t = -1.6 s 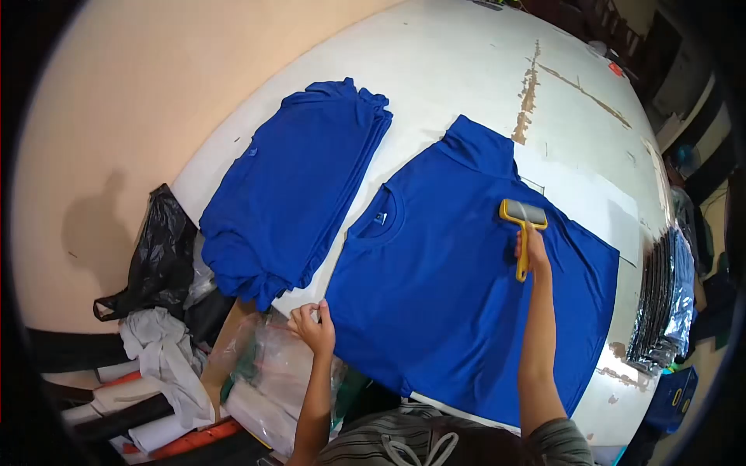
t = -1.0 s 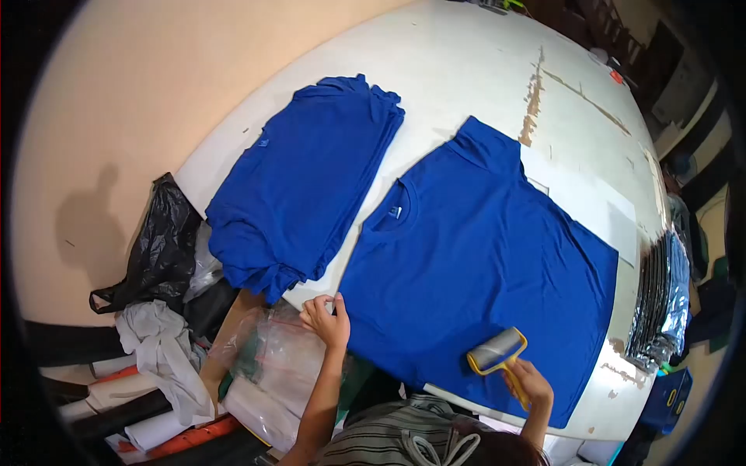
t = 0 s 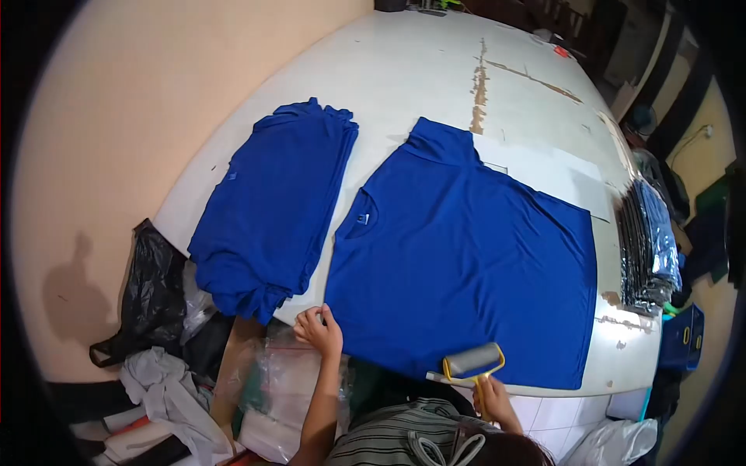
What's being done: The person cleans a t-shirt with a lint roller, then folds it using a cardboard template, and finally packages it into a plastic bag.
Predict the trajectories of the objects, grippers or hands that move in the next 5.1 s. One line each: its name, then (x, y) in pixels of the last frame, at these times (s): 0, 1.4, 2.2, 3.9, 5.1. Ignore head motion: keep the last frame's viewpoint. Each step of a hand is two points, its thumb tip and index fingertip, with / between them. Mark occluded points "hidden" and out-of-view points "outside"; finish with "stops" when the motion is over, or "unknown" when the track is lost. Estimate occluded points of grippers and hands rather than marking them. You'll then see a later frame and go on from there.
yellow lint roller: (477, 372) (521, 394) (617, 318) (612, 309) (612, 309)
blue t-shirt: (460, 268) (460, 268) (460, 268) (456, 304) (482, 254)
left hand: (329, 306)/(321, 312) (328, 309)/(319, 313) (345, 409)/(340, 408) (286, 312)/(270, 316) (248, 243)/(263, 239)
right hand: (483, 375)/(476, 390) (521, 401)/(520, 400) (614, 322)/(614, 324) (631, 392)/(625, 386) (675, 349)/(680, 337)

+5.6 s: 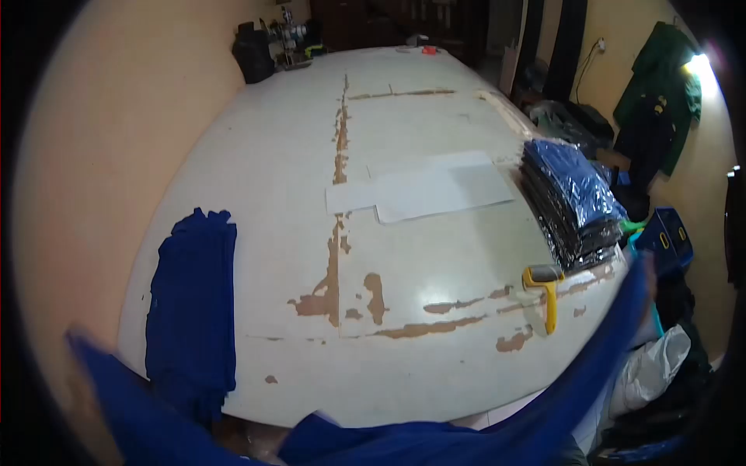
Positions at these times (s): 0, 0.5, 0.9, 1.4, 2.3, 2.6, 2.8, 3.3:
yellow lint roller: (547, 288) (547, 288) (547, 288) (547, 288) (547, 288) (547, 288) (548, 282) (446, 327)
blue t-shirt: (431, 445) (383, 326) (385, 321) (396, 320) (384, 309) (388, 301) stops
left hand: (123, 303)/(151, 293) (290, 292)/(283, 279) (320, 304)/(307, 291) (323, 235)/(310, 225) (309, 390)/(291, 381) (303, 393)/(286, 383) (300, 395)/(282, 386) (275, 411)/(263, 407)
right hand: (584, 268)/(577, 271) (489, 293)/(495, 279) (478, 299)/(487, 282) (451, 222)/(456, 210) (529, 335)/(531, 329) (560, 324)/(566, 320) (551, 303)/(558, 301) (470, 346)/(466, 337)

